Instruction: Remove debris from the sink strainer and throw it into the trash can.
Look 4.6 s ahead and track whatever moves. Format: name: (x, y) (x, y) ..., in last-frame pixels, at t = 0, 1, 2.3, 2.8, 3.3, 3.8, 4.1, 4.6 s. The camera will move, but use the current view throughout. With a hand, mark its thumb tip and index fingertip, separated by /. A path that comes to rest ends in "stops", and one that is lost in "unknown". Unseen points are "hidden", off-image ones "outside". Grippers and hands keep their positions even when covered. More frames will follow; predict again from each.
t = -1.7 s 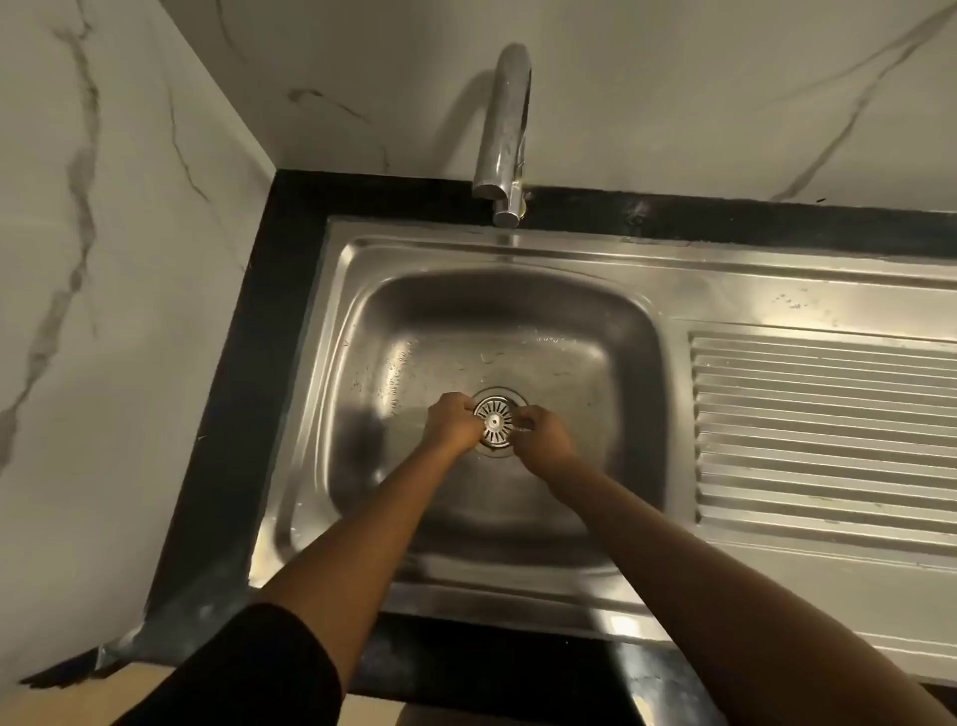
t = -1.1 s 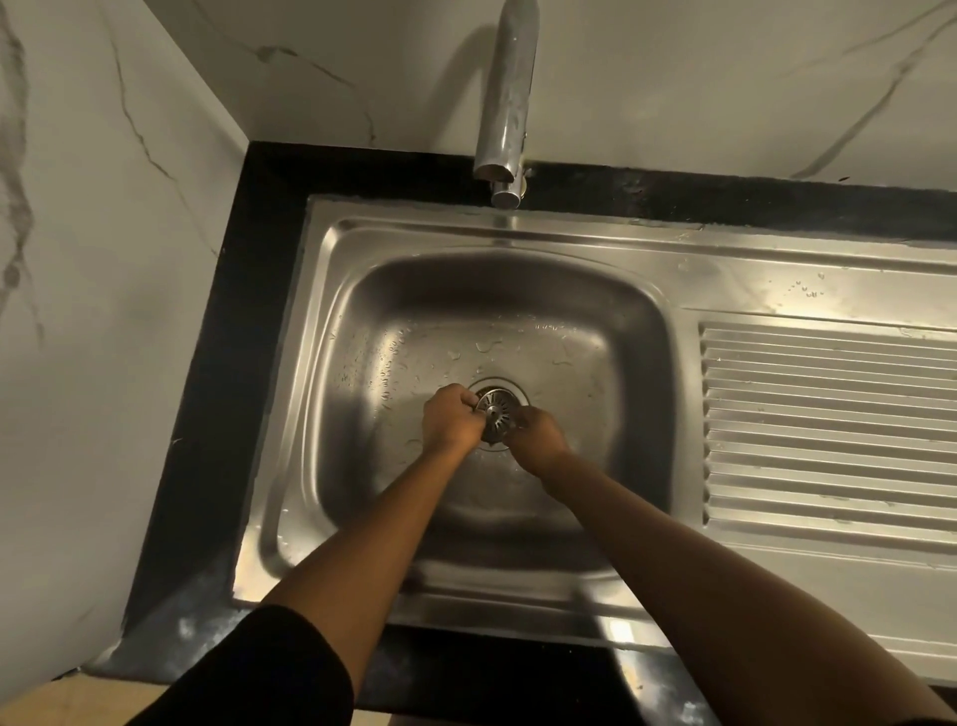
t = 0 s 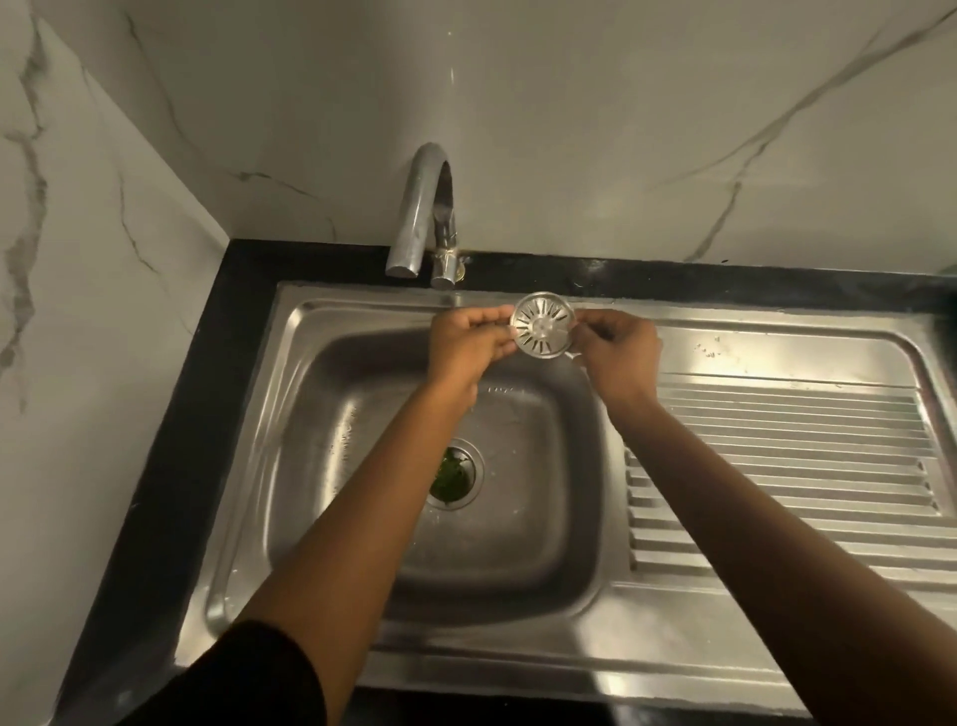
round metal sink strainer: (543, 325) (576, 287) stops
green leafy food scraps: (450, 476) (450, 476) hidden (443, 473) (452, 481) (338, 656) outside outside
left hand: (509, 336)/(509, 316) (523, 305)/(526, 297) (411, 484)/(419, 472) (437, 499)/(434, 469) (433, 497)/(430, 483) (331, 639)/(327, 629) outside outside
right hand: (577, 326)/(568, 318) (611, 313)/(603, 314) (447, 502)/(430, 479) (450, 482)/(443, 474) (443, 472)/(441, 464) (341, 634)/(332, 614) outside outside

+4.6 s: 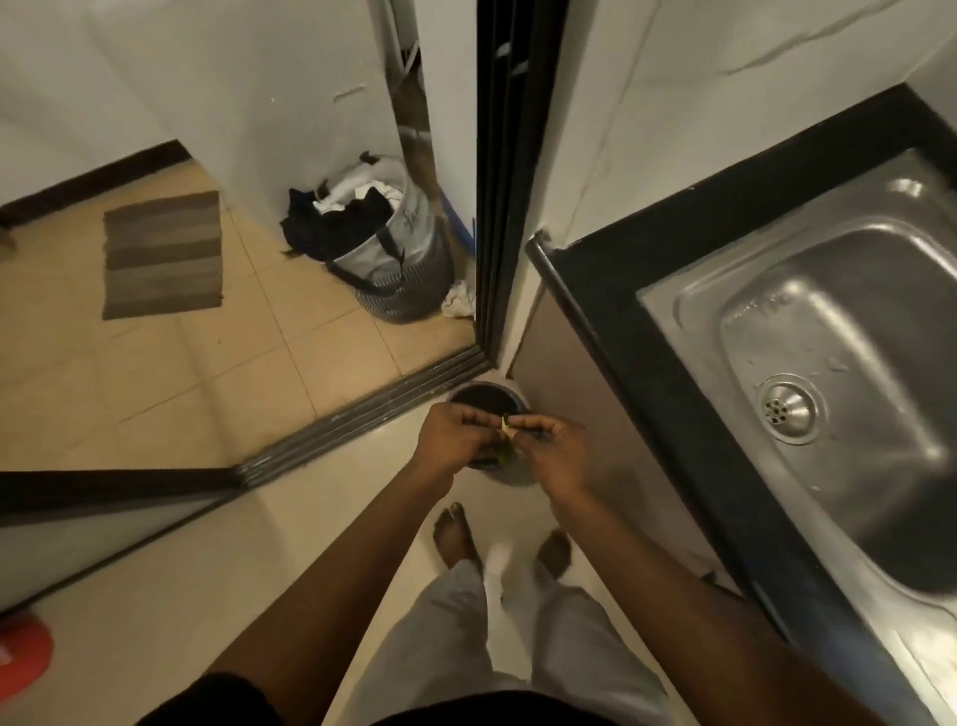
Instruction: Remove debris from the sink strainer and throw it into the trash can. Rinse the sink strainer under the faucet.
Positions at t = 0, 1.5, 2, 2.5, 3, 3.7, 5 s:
left hand: (501, 439)/(503, 428) (509, 363)/(517, 354) (718, 371)/(730, 361) outside outside outside outside
right hand: (511, 432)/(510, 423) (535, 378)/(527, 365) (754, 399)/(754, 380) outside outside outside outside

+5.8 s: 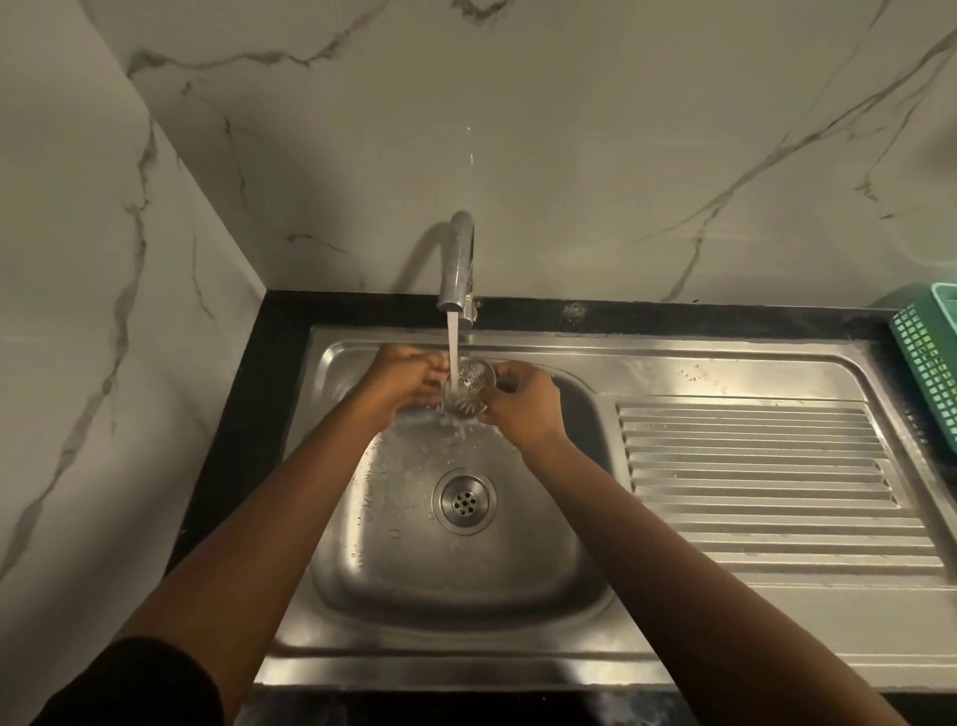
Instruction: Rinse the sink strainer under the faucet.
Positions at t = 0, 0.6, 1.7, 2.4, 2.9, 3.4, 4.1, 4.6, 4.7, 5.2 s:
round metal sink strainer: (468, 386) (439, 403) (443, 405) (461, 396) (445, 392) (467, 395) (458, 380) (440, 379) (434, 372) (487, 389)
left hand: (440, 361)/(444, 367) (419, 417)/(418, 409) (428, 418)/(427, 408) (443, 388)/(454, 388) (431, 402)/(444, 387) (447, 376)/(455, 377) (448, 385)/(452, 375) (418, 368)/(422, 350) (414, 367)/(413, 349) (430, 359)/(437, 359)
right hand: (481, 391)/(480, 381) (473, 394)/(461, 406) (469, 384)/(458, 384) (495, 385)/(476, 376) (471, 370)/(457, 366) (503, 388)/(481, 377) (467, 364)/(459, 353) (468, 403)/(450, 377) (468, 386)/(450, 366) (511, 375)/(500, 370)

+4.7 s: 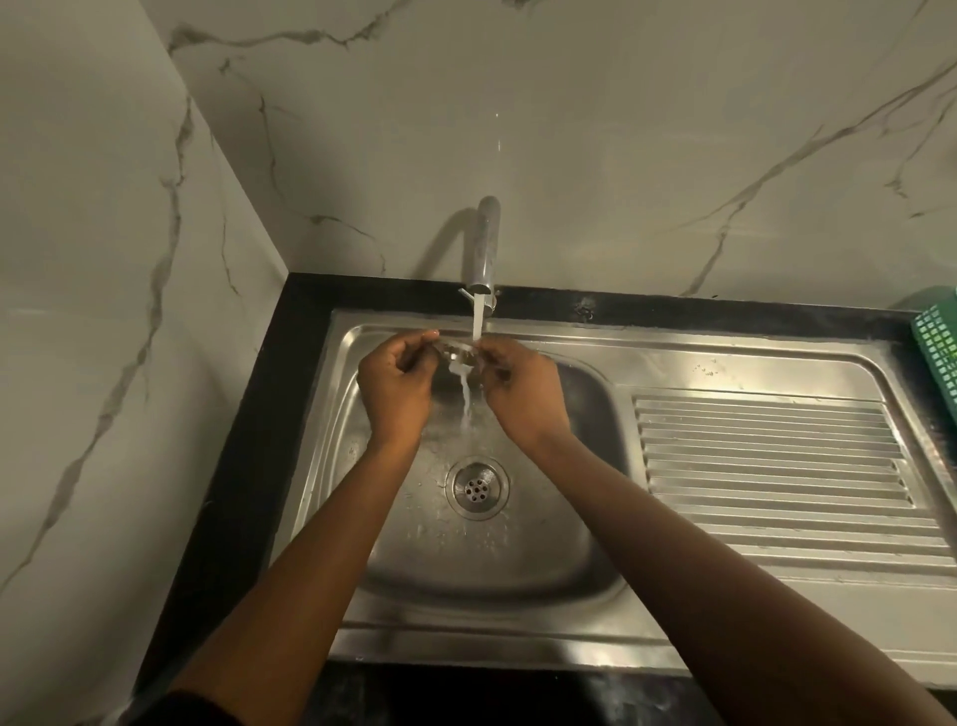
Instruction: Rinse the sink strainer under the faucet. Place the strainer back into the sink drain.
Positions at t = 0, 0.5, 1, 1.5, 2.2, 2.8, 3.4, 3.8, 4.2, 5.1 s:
round metal sink strainer: (456, 355) (509, 373) (538, 434) (518, 459) (478, 486) stops
left hand: (437, 350)/(437, 331) (452, 343)/(459, 344) (458, 272)/(490, 285) (429, 339)/(460, 358) (422, 474)/(429, 491) (436, 484)/(442, 497) (485, 490)/(488, 499) (628, 517)/(619, 485) outside outside
right hand: (490, 370)/(473, 350) (532, 361)/(522, 355) (559, 418)/(554, 420) (532, 440)/(523, 437) (499, 485)/(495, 478) (500, 482)/(499, 475) (518, 505)/(513, 498) (647, 555)/(637, 510) outside/(931, 634) outside

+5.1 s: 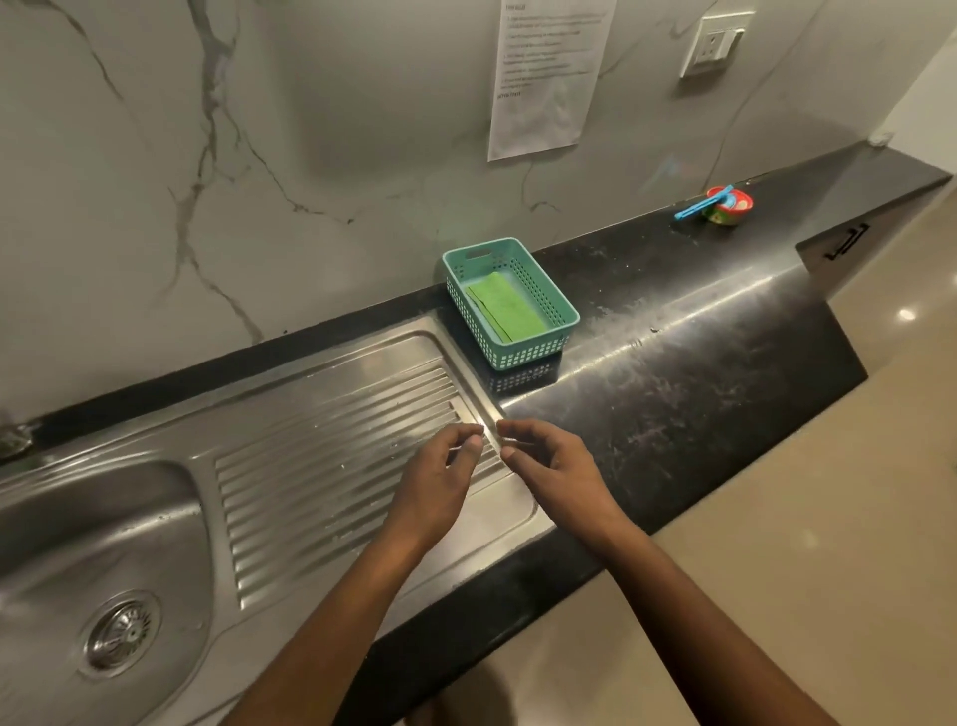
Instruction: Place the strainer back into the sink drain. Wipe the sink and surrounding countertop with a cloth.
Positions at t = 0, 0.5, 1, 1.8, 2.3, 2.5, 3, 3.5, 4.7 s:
green cleaning cloth: (505, 307) (505, 307) (502, 305) (497, 271) (421, 420) (411, 437) (438, 400) (423, 373) (286, 403)
left hand: (475, 434)/(488, 426) (478, 364)/(478, 357) (479, 391)/(476, 384) (447, 395)/(444, 388) (392, 425)/(398, 417) (362, 451)/(370, 442) (325, 446)/(336, 437) (298, 463)/(304, 449) (237, 446)/(254, 438)
right hand: (506, 447)/(499, 421) (512, 307)/(508, 296) (517, 322)/(520, 313) (493, 264)/(504, 250) (450, 424)/(419, 394) (420, 458)/(414, 420) (445, 399)/(431, 381) (397, 384)/(407, 358) (284, 437)/(276, 425)

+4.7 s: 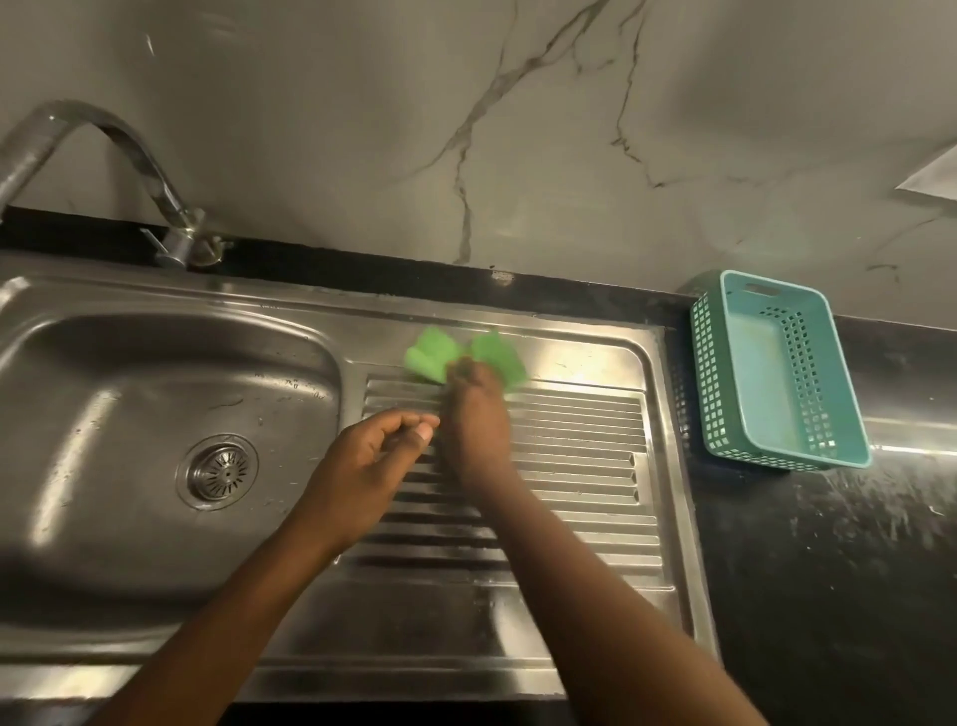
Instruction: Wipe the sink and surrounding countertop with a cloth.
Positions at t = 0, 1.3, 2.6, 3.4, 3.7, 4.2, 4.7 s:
green cleaning cloth: (465, 359) (601, 341) (544, 300) (569, 348) (381, 338) (551, 378) (357, 378)
left hand: (425, 426)/(441, 418) (373, 408)/(397, 399) (308, 410)/(331, 405) (296, 422)/(318, 410) (279, 430)/(302, 419) (297, 438)/(321, 426) (288, 453)/(314, 443)
right hand: (449, 400)/(445, 378) (609, 366)/(606, 363) (525, 336)/(528, 311) (581, 398)/(572, 370) (374, 380)/(363, 350) (552, 421)/(541, 382) (341, 421)/(338, 384)

